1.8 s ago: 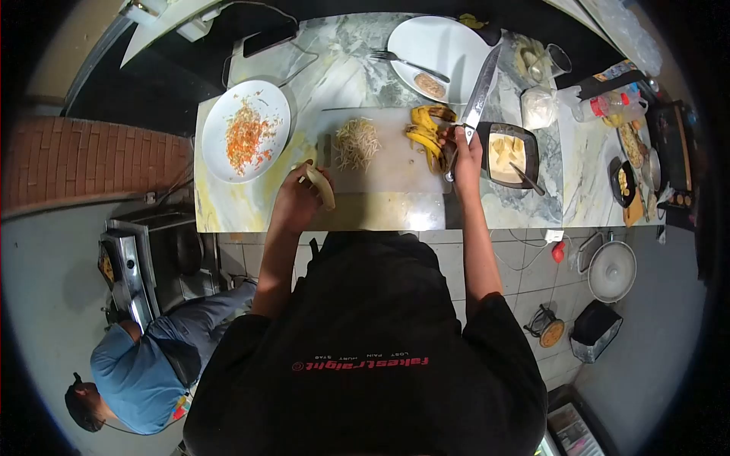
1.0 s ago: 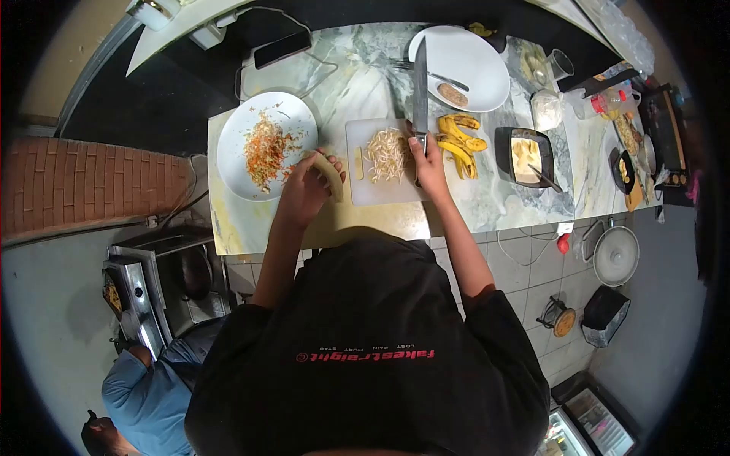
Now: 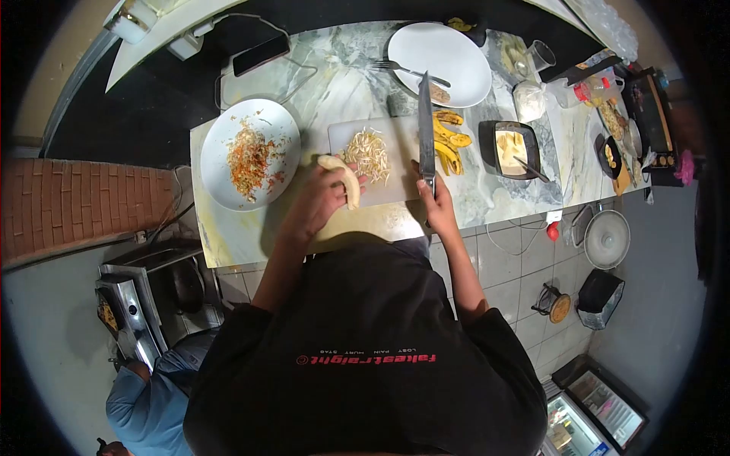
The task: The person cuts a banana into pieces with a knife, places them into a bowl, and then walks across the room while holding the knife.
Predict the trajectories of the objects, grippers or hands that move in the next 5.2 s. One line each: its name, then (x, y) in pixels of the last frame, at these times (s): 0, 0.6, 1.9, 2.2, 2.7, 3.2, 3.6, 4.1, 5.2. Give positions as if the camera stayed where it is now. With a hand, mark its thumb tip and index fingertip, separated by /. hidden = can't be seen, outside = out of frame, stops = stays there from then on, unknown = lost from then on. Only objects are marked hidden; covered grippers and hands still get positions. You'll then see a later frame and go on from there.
large kitchen knife: (427, 139) (484, 162) (452, 212) (452, 208) (461, 202) (459, 198) (457, 201) (459, 204) (452, 208)
peeled banana: (347, 177) (406, 166) (420, 178) (416, 171) (419, 169) (408, 171) (408, 163) (414, 168) (411, 168)
left hand: (338, 168)/(343, 158) (414, 171)/(401, 146) (424, 165)/(417, 154) (420, 177)/(412, 151) (423, 167)/(420, 140) (416, 154)/(404, 149) (409, 152)/(392, 149) (416, 161)/(398, 158) (415, 160)/(397, 158)
right hand: (420, 181)/(419, 168) (478, 205)/(471, 204) (469, 245)/(472, 244) (470, 241)/(473, 238) (478, 232)/(480, 234) (479, 231)/(482, 229) (477, 240)/(478, 232) (479, 247)/(477, 219) (471, 247)/(467, 219)

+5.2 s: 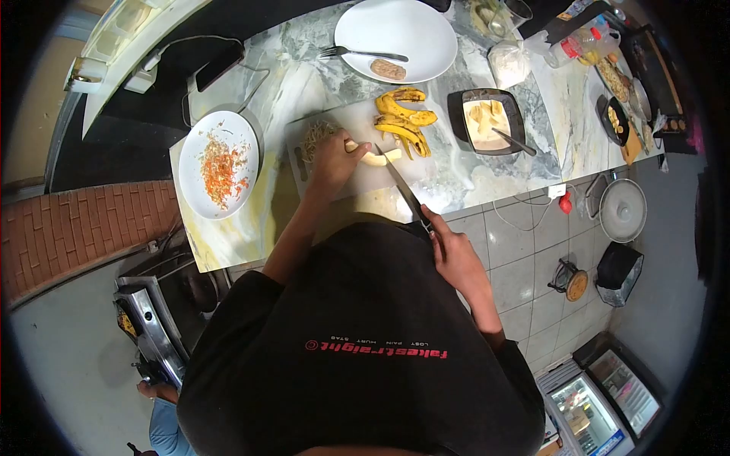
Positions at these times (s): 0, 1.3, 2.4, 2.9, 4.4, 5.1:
large kitchen knife: (409, 196) (418, 220) (420, 203) (414, 200) (410, 197) (408, 193)
peeled banana: (367, 156) (361, 127) stops
short peeled banana piece: (394, 154) (379, 176) (379, 163) (386, 165) stops
left hand: (369, 147)/(351, 148) (378, 140)/(396, 164) (383, 177)/(375, 154) (389, 179)/(385, 157) stops
right hand: (435, 238)/(427, 207) (463, 259)/(447, 229) (448, 245)/(441, 216) (435, 242)/(431, 213) (429, 240)/(426, 212) (428, 241)/(426, 210)

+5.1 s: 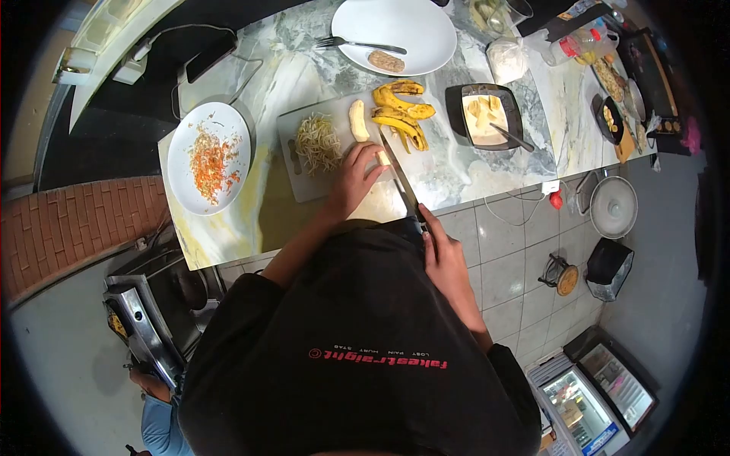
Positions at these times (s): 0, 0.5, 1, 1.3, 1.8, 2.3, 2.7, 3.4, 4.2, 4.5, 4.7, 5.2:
large kitchen knife: (406, 187) (405, 187) (405, 187) (403, 188) (402, 186) (399, 183) (399, 182) (403, 187) (412, 195) (460, 186) (500, 169) (503, 168)
short peeled banana piece: (383, 158) (382, 158) (383, 157) (383, 158) (385, 157) (384, 157) (384, 157) (385, 154) (387, 146) (414, 127) (474, 113) (479, 113)
left hand: (385, 168)/(383, 149) (387, 168)/(380, 150) (386, 168)/(380, 153) (386, 168)/(379, 153) (385, 169)/(379, 151) (384, 168)/(378, 152) (384, 168)/(376, 153) (384, 165)/(377, 146) (381, 157)/(393, 148) (422, 142)/(425, 129) (472, 125)/(476, 110) (496, 127)/(483, 90)
right hand: (427, 236)/(425, 205) (427, 239)/(424, 207) (428, 237)/(424, 207) (427, 236)/(423, 205) (424, 236)/(421, 204) (422, 234)/(418, 201) (421, 229)/(416, 197) (426, 227)/(421, 199) (435, 232)/(428, 205) (469, 224)/(469, 194) (499, 210)/(507, 185) (500, 212)/(511, 185)

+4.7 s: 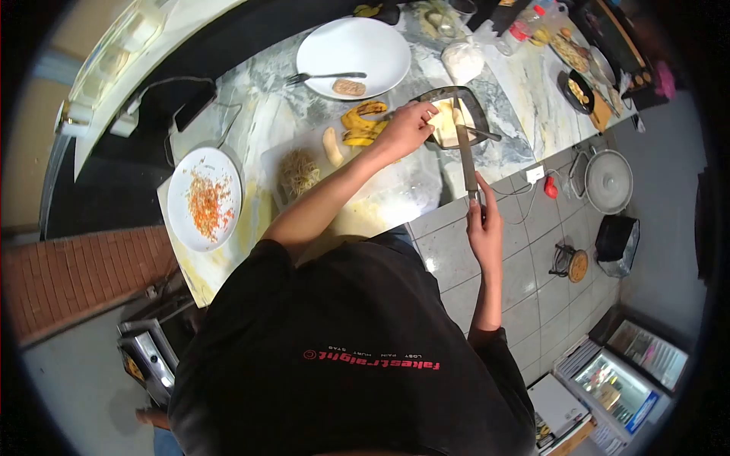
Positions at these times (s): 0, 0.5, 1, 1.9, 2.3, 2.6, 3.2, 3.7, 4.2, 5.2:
large kitchen knife: (468, 163) (469, 161) (450, 162) (368, 164) (368, 168) (362, 174) (357, 173) (355, 170) stops
left hand: (434, 128)/(435, 113) (457, 125)/(437, 94) (371, 130)/(358, 108) (346, 152)/(330, 123) (331, 161)/(318, 130) (333, 162)/(316, 143) (345, 176)/(322, 140) (342, 173)/(320, 131) (344, 180)/(320, 129) (337, 182)/(319, 137)
right hand: (475, 202)/(478, 176) (476, 203)/(481, 175) (464, 209)/(465, 179) (395, 210)/(389, 182) (396, 212)/(389, 186) (389, 211)/(380, 184) (382, 207)/(373, 181) (381, 201)/(370, 177) stops

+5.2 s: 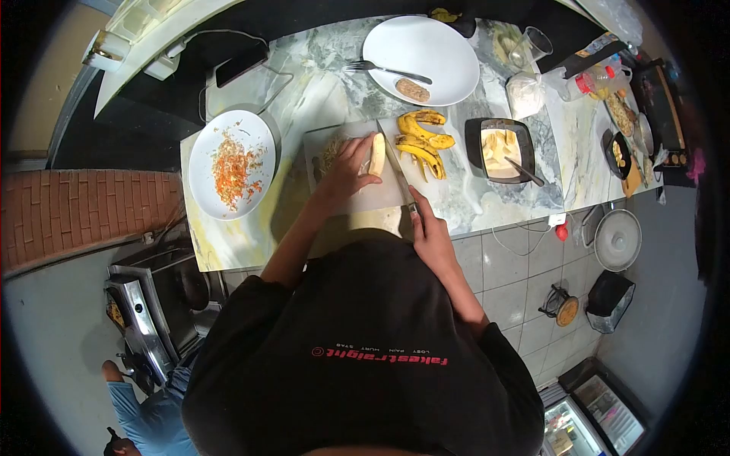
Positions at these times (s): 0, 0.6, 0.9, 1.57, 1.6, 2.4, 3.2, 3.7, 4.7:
left hand: (379, 183)/(373, 133) (390, 181)/(377, 133) stops

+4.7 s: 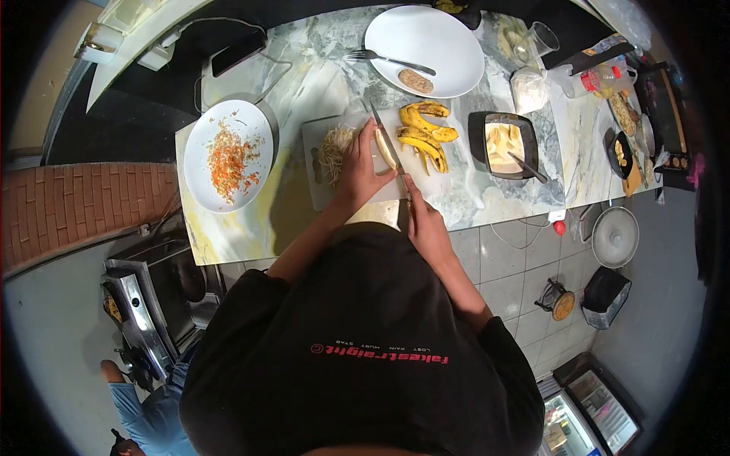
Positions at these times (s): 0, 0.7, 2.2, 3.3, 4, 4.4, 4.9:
left hand: (396, 172)/(370, 119) (395, 173)/(372, 122) (358, 161)/(354, 130) (387, 156)/(392, 148) (378, 155)/(385, 149) stops

